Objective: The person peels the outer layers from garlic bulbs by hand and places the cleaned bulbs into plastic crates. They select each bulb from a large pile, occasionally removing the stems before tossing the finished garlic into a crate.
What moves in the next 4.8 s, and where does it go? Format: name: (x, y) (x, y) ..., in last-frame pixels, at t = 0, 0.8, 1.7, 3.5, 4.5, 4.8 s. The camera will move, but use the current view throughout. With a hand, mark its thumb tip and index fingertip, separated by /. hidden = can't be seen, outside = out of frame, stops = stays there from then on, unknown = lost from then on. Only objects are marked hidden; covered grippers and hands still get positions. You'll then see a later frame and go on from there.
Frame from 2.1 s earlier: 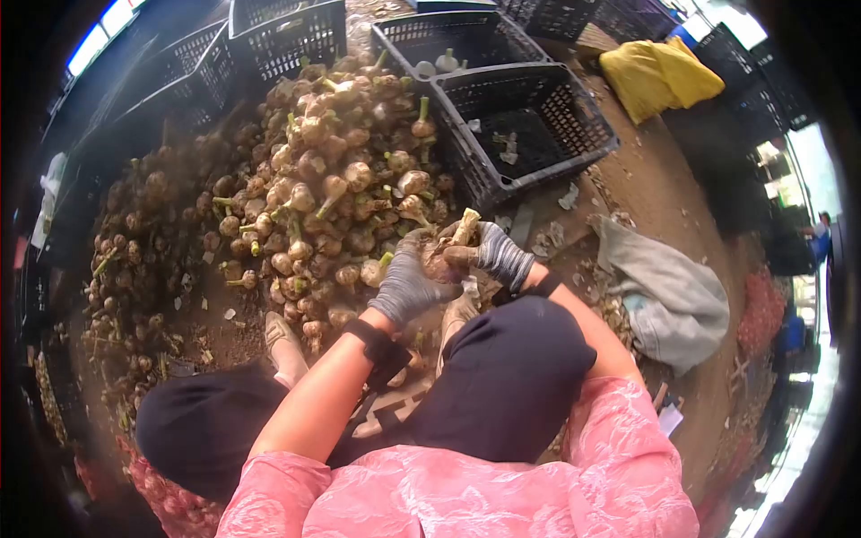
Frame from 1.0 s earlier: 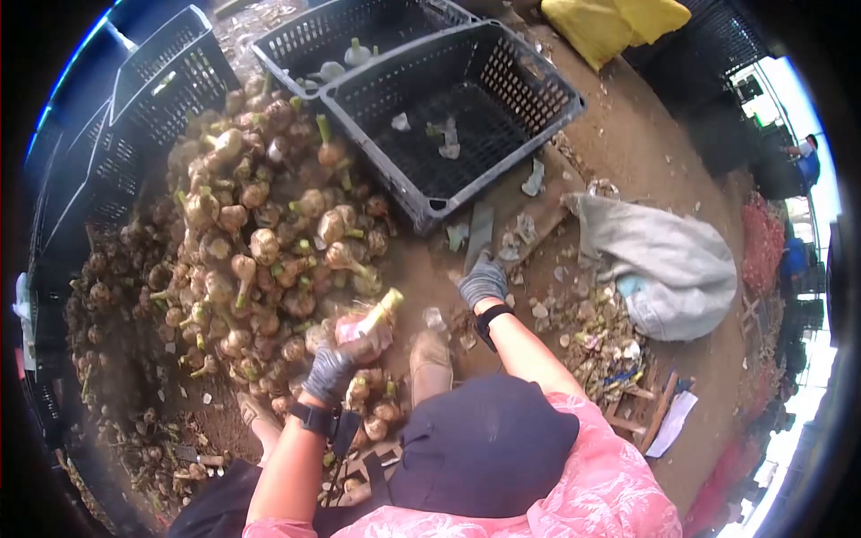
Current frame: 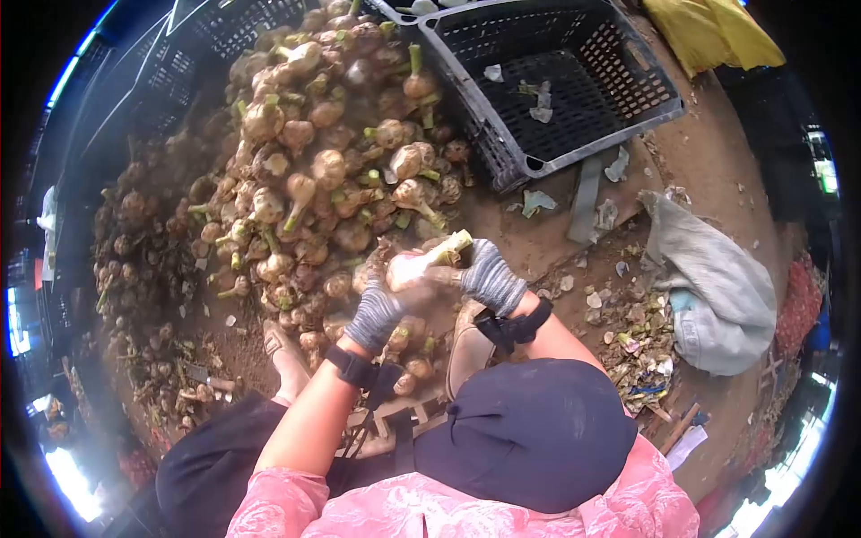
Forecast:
large pinkish garlic bulb: (412, 272) (415, 291) (413, 285) (420, 283) (361, 271) (397, 283)
left hand: (420, 281)/(414, 253) (411, 308)/(417, 268) (406, 308)/(415, 263) (420, 307)/(423, 269) (325, 243)/(363, 233) (387, 271)/(419, 259)
right hand: (430, 276)/(426, 250) (450, 261)/(444, 256) (428, 292)/(427, 253) (462, 233)/(458, 223) (503, 291)/(512, 281) (421, 282)/(396, 234)

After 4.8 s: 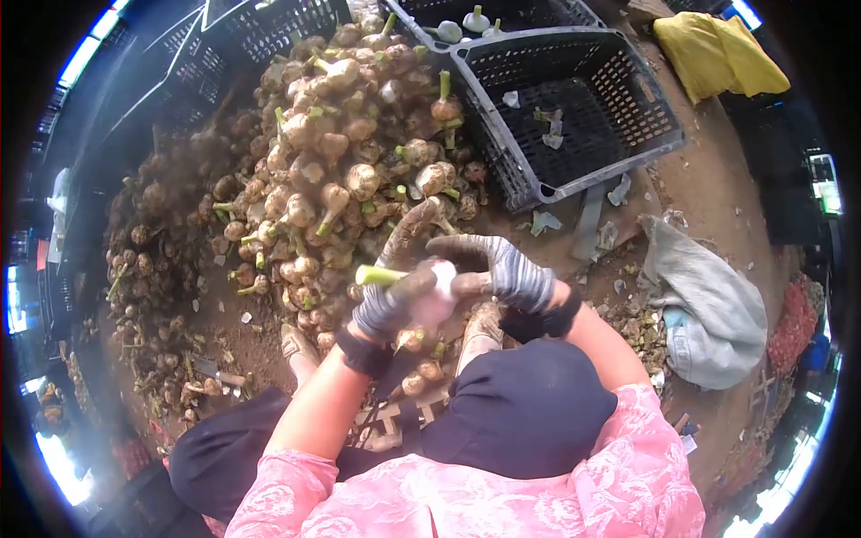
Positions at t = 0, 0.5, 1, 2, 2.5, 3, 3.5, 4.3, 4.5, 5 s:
large pinkish garlic bulb: (430, 289) (413, 267) (438, 258) hidden hidden hidden hidden hidden hidden hidden
small garlic bulb: hidden hidden hidden (412, 256) (418, 259) (410, 249) (421, 266) (422, 280) (421, 275) (418, 288)
left hand: (424, 278)/(447, 269) (398, 261)/(418, 248) (425, 279)/(436, 265) (423, 273)/(401, 235) (426, 270)/(421, 241) (413, 271)/(408, 250) (416, 287)/(414, 253) (420, 294)/(419, 257) (422, 297)/(420, 261) (429, 309)/(424, 256)
right hand: (455, 289)/(431, 247) (429, 285)/(438, 259) (433, 275)/(427, 236) (403, 243)/(400, 235) (429, 248)/(421, 237) (434, 262)/(423, 251) (476, 263)/(477, 241) (435, 278)/(439, 272) (436, 277)/(439, 271) (467, 244)/(470, 237)

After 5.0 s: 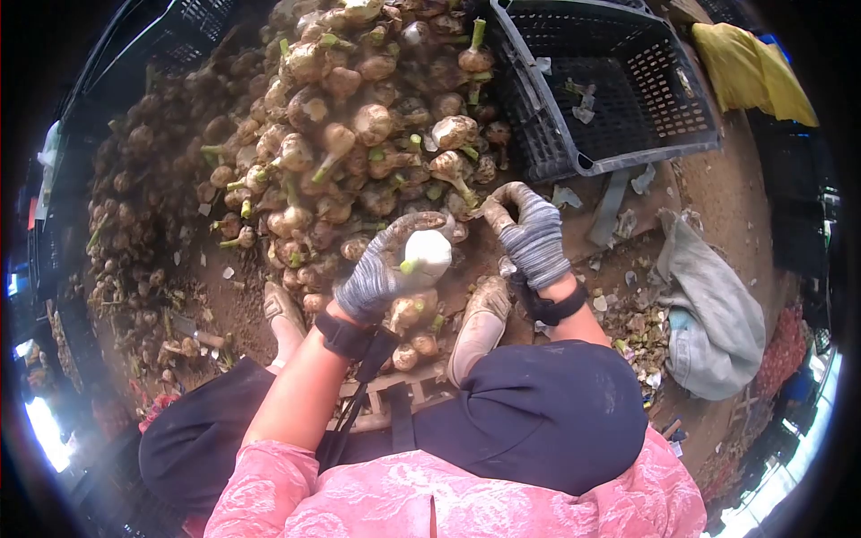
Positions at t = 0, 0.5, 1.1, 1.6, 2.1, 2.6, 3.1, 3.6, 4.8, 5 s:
small garlic bulb: (426, 253) (420, 240) (433, 243) (609, 62) stops
garlic bulb with long green stem: (447, 167) (447, 167) (447, 167) (448, 167) (415, 232) (412, 230) (414, 225) (402, 228) (440, 265) (442, 261)
left hand: (443, 280)/(440, 215) (434, 258)/(435, 231) (422, 240)/(425, 210) (425, 251)/(415, 220) (441, 255)/(419, 209) (438, 249)/(419, 211) (443, 247)/(423, 203) (419, 234)/(431, 204) (458, 298)/(448, 230) (457, 295)/(453, 230)
right hand: (490, 208)/(493, 201) (450, 244)/(454, 234) (431, 271)/(428, 215) (458, 189)/(466, 170) (427, 225)/(434, 205) (432, 229)/(431, 213) (440, 227)/(439, 206) (450, 224)/(441, 208) (499, 205)/(497, 202) (484, 244)/(489, 214)

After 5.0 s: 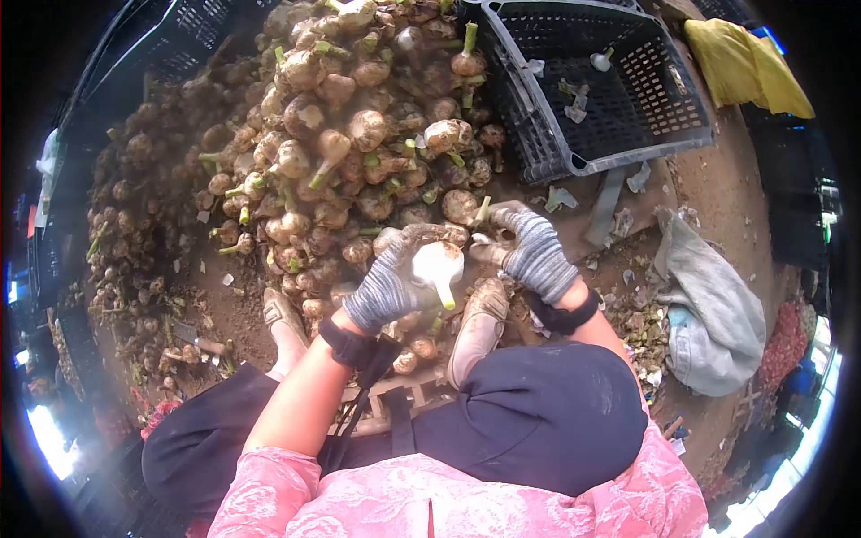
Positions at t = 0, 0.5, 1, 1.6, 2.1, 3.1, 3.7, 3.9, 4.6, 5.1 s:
garlic bulb with long green stem: (437, 264) (438, 272) (432, 263) (412, 265) (495, 195) (596, 59) stops
round garlic bulb with short stem: (459, 206) (459, 206) (459, 206) (459, 206) (459, 206) (416, 206) hidden hidden hidden (424, 250)
left hand: (454, 297)/(449, 233) (458, 300)/(449, 240) (444, 275)/(452, 243) (387, 247)/(414, 227) (429, 243)/(434, 231) (385, 230)/(441, 227) (381, 218)/(451, 215) (371, 204)/(433, 204) (406, 243)/(390, 207) (444, 264)/(412, 214)
right hand: (480, 246)/(484, 217) (465, 274)/(465, 250) (476, 247)/(473, 247) (475, 237)/(471, 218) (508, 219)/(498, 180) (429, 227)/(423, 185) (431, 216)/(437, 200) (406, 236)/(396, 202) (451, 226)/(436, 208) (420, 233)/(422, 222)

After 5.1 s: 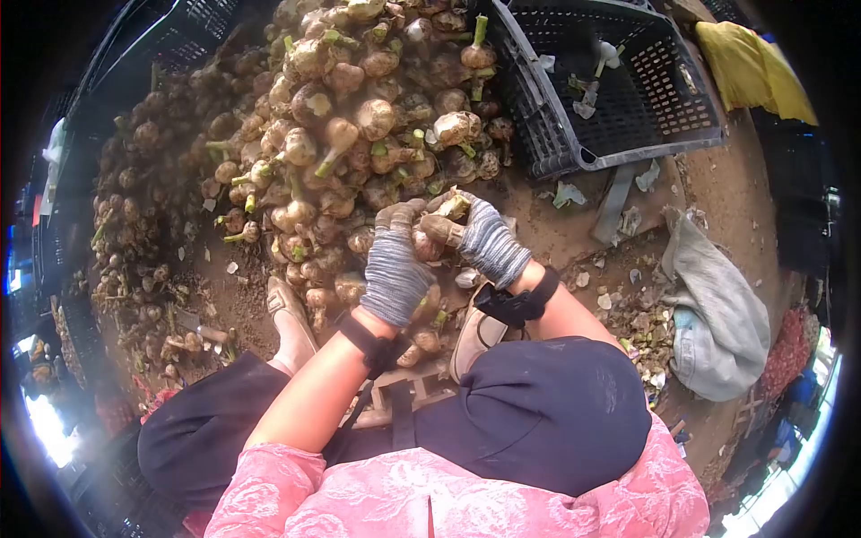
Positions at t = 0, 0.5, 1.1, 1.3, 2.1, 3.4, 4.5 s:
round garlic bulb with short stem: (429, 239) (423, 244) (422, 237) (411, 231) (429, 243) (402, 240) (573, 132)
large garlic bulb with thick stem: (456, 128) (456, 128) (456, 128) (456, 128) (456, 128) (456, 128) (429, 223)
left hand: (449, 255)/(418, 203) (455, 265)/(423, 208) (417, 229)/(430, 212) (419, 235)/(422, 212) (449, 264)/(430, 219) (377, 215)/(406, 209) (447, 256)/(415, 200)
right hand: (425, 222)/(428, 211) (444, 239)/(434, 223) (454, 236)/(443, 225) (456, 236)/(444, 225) (465, 256)/(464, 235) (492, 260)/(492, 221) (455, 197)/(445, 195)

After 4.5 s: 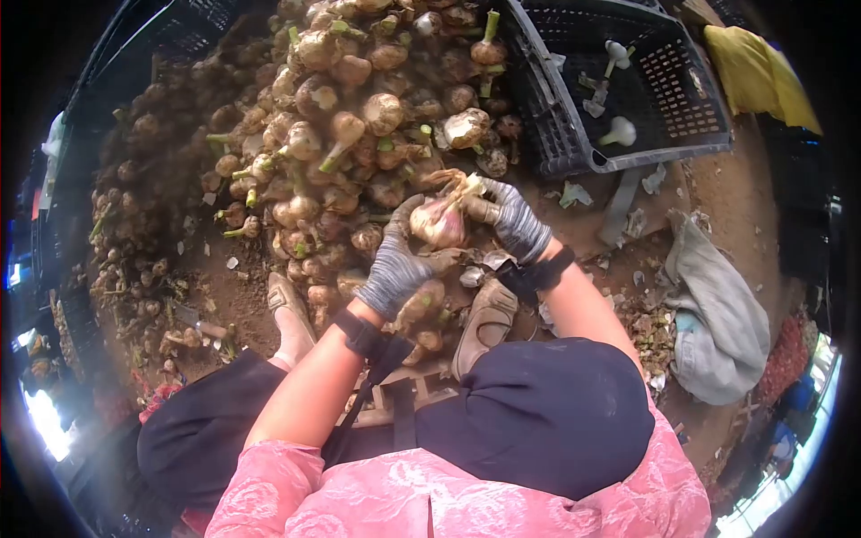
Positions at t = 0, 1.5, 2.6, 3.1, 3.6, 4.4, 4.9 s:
large garlic bulb with thick stem: (437, 222) (429, 248) (435, 247) (445, 274) (450, 247) (393, 239) (410, 250)
left hand: (455, 257)/(423, 198) (422, 246)/(441, 219) (438, 261)/(448, 223) (429, 297)/(461, 244) (435, 232)/(445, 216) (366, 223)/(395, 208) (372, 210)/(410, 209)
right hand: (465, 197)/(454, 193) (478, 241)/(466, 213) (502, 251)/(474, 228) (532, 241)/(499, 205) (490, 230)/(490, 200) (510, 281)/(518, 232) (456, 284)/(449, 259)

